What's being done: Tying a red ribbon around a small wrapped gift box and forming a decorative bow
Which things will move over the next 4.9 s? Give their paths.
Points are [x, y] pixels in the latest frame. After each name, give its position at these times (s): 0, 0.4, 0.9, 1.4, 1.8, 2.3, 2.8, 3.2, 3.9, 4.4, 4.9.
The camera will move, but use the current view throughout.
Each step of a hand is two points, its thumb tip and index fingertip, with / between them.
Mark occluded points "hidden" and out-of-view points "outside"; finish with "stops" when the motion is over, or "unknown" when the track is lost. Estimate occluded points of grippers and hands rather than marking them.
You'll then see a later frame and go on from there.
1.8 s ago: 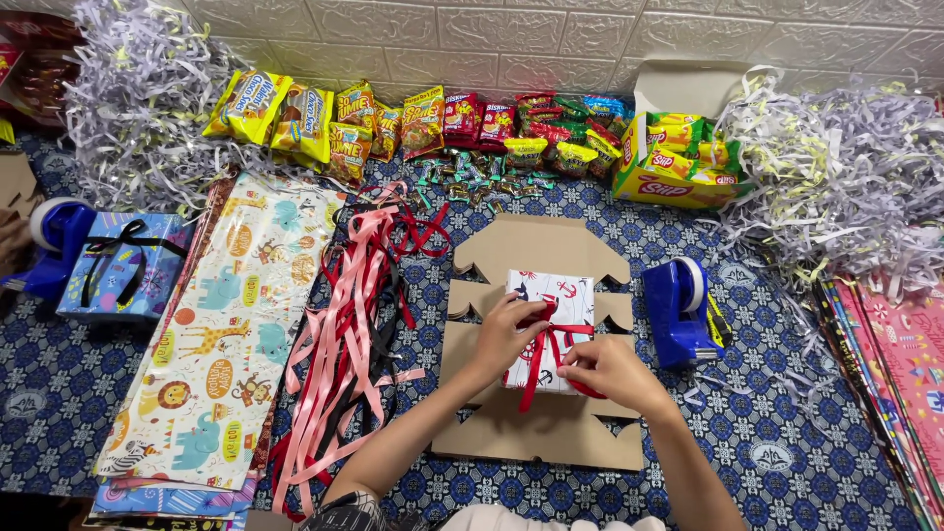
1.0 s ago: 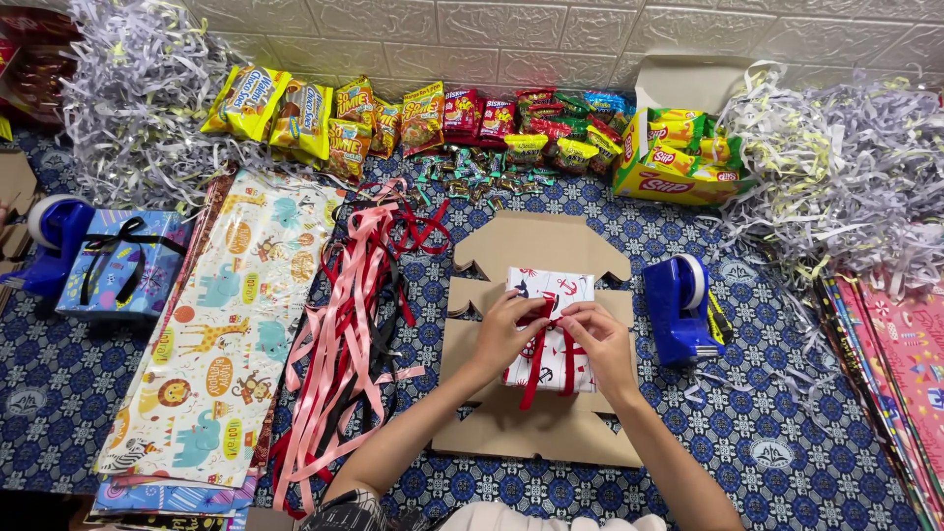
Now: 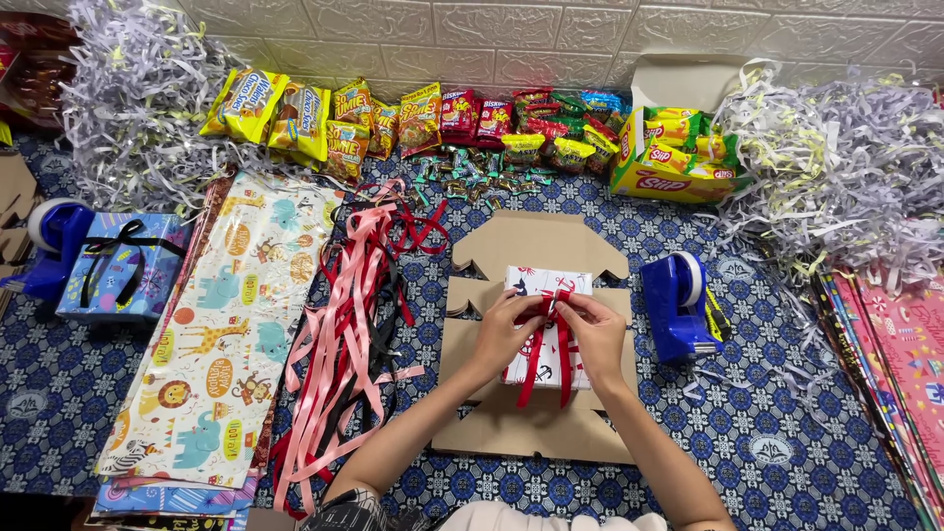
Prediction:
left hand: [543, 319]/[545, 300] [542, 314]/[540, 297] [544, 312]/[538, 295] [540, 313]/[540, 298] [542, 312]/[544, 295] [543, 312]/[536, 301] [542, 311]/[539, 308] [536, 316]/[544, 309] [537, 321]/[544, 314] [547, 313]/[545, 304] [547, 298]/[538, 306]
right hand: [559, 306]/[565, 293] [561, 306]/[562, 295] [553, 308]/[550, 305] [556, 309]/[554, 307] [554, 309]/[552, 302] [558, 312]/[558, 302] [555, 314]/[566, 295] [553, 325]/[552, 289] [550, 324]/[548, 308] stops

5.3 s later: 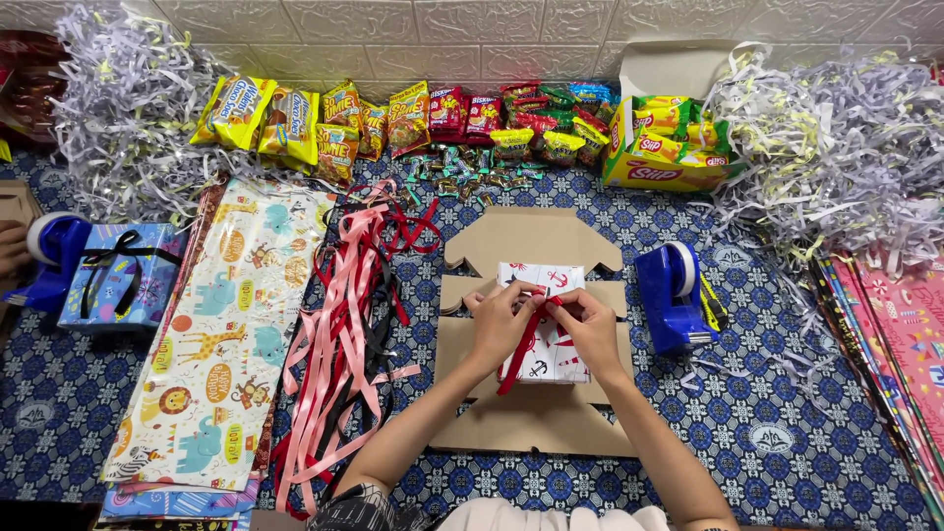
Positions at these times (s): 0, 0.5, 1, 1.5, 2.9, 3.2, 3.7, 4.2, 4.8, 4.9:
left hand: [543, 294]/[537, 294] [544, 296]/[536, 299] [548, 297]/[536, 298] [546, 316]/[543, 306] [548, 318]/[539, 313] [544, 310]/[543, 318] [539, 334]/[536, 318] [544, 311]/[547, 305] [548, 298]/[539, 294] [547, 298]/[537, 292]

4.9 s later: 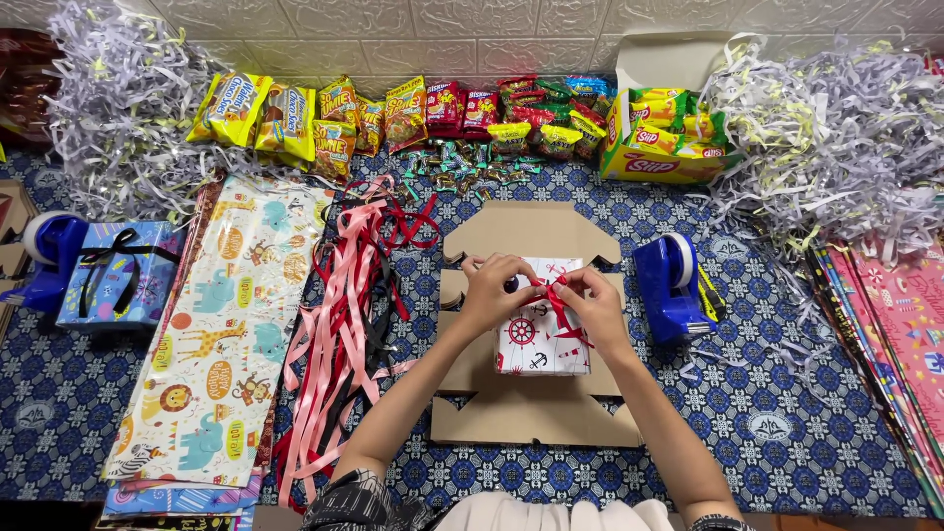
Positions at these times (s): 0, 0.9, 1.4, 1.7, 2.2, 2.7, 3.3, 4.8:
left hand: [544, 288]/[535, 283] [530, 279]/[520, 275] [527, 275]/[518, 272] [525, 274]/[519, 270] [522, 272]/[517, 270] [518, 271]/[513, 272] [513, 274]/[508, 276] [507, 284]/[498, 292]
right hand: [553, 289]/[557, 286] [569, 290]/[567, 289] [562, 287]/[565, 287] [569, 286]/[569, 285] [563, 293]/[567, 287] [568, 287]/[569, 285] [576, 285]/[571, 284] [580, 290]/[576, 282]

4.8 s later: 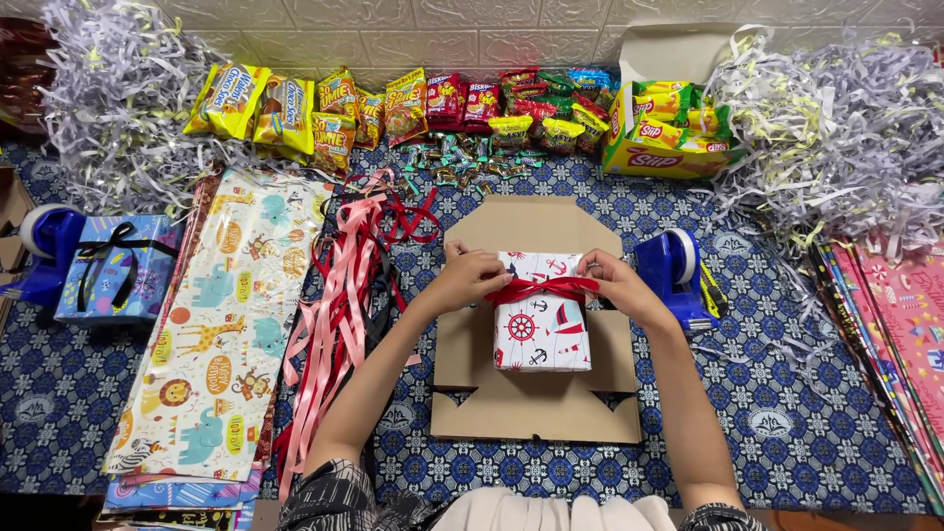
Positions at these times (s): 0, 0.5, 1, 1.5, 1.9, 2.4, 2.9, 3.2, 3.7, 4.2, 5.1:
red satin ribbon: [538, 288] [538, 289] [539, 287] [537, 294] [544, 297] [529, 296] [529, 291] [521, 296] [544, 291] [541, 291] [545, 302]
left hand: [508, 277]/[499, 285] [501, 279]/[491, 287] [505, 298]/[490, 285] [499, 294]/[498, 286] [519, 305]/[520, 289] [525, 304]/[523, 279] [518, 311]/[521, 283] [537, 332]/[545, 322] [537, 296]/[541, 280] [528, 286]/[529, 274] [539, 293]/[540, 283]
right hand: [582, 283]/[578, 275] [582, 286]/[587, 269] [579, 286]/[579, 270] [575, 285]/[572, 284] [574, 278]/[572, 276] [537, 296]/[535, 290] [535, 285]/[538, 284] [530, 289]/[533, 287] [564, 277]/[560, 272] [568, 286]/[566, 278] [599, 284]/[597, 277]

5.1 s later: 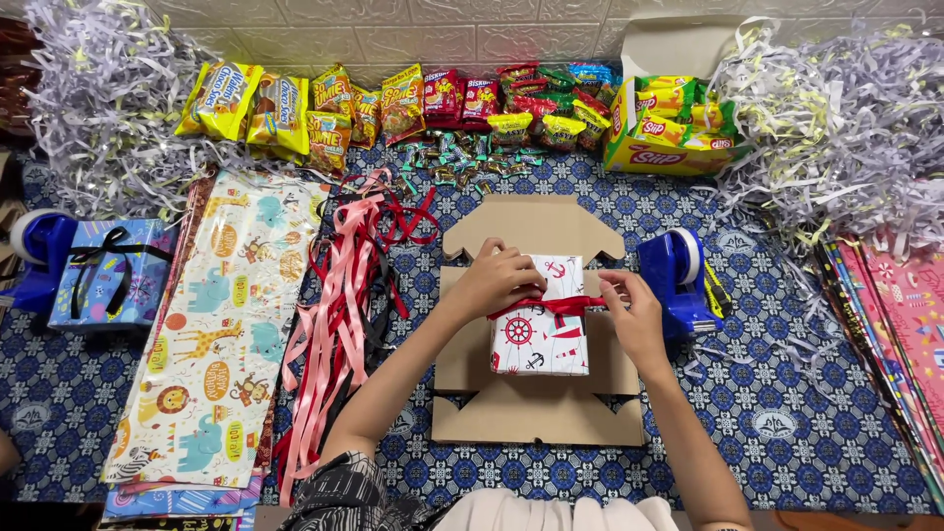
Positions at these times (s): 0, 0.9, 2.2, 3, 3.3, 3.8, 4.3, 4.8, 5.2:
left hand: [540, 294]/[541, 285] [539, 297]/[539, 289] [530, 286]/[527, 279] [523, 275]/[533, 270] [522, 270]/[531, 269] [529, 274]/[542, 273] [533, 277]/[533, 251] [544, 341]/[558, 298] [540, 326]/[548, 289]
right hand: [601, 286]/[598, 279] [574, 264]/[573, 258] [541, 329]/[537, 332] [551, 337]/[544, 341] [553, 338]/[541, 340] [560, 348]/[548, 356] [554, 352]/[545, 352] [550, 354]/[542, 349] [558, 352]/[557, 341]

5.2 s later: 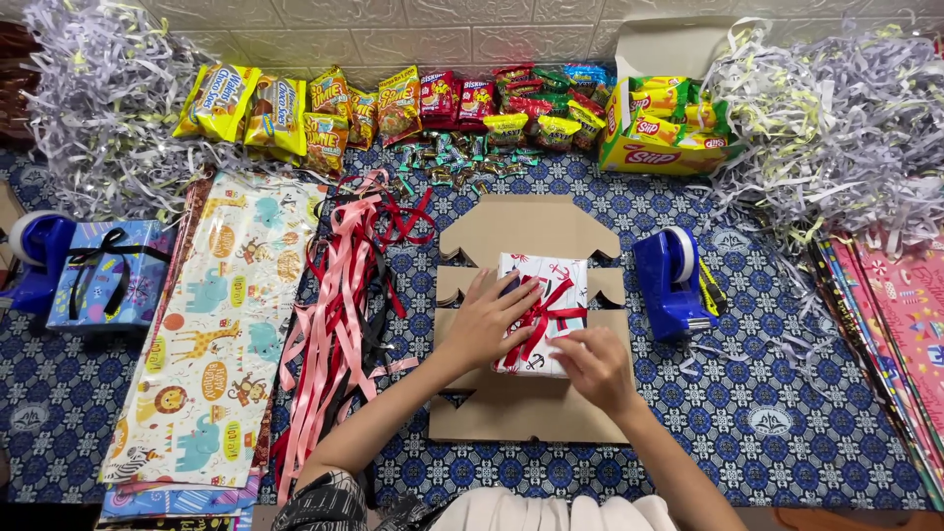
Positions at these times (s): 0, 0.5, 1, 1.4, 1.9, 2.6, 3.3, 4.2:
left hand: [535, 327]/[543, 289] [533, 322]/[545, 290] [540, 325]/[532, 278] [532, 325]/[531, 279] [538, 343]/[530, 274] [531, 318]/[537, 277] [539, 330]/[530, 275] [547, 345]/[534, 273]
right hand: [553, 353]/[552, 341] [538, 319]/[549, 292] [550, 323]/[548, 280] [549, 338]/[549, 281] [547, 347]/[549, 279] [556, 325]/[561, 270] [546, 350]/[554, 276] [544, 358]/[551, 277]

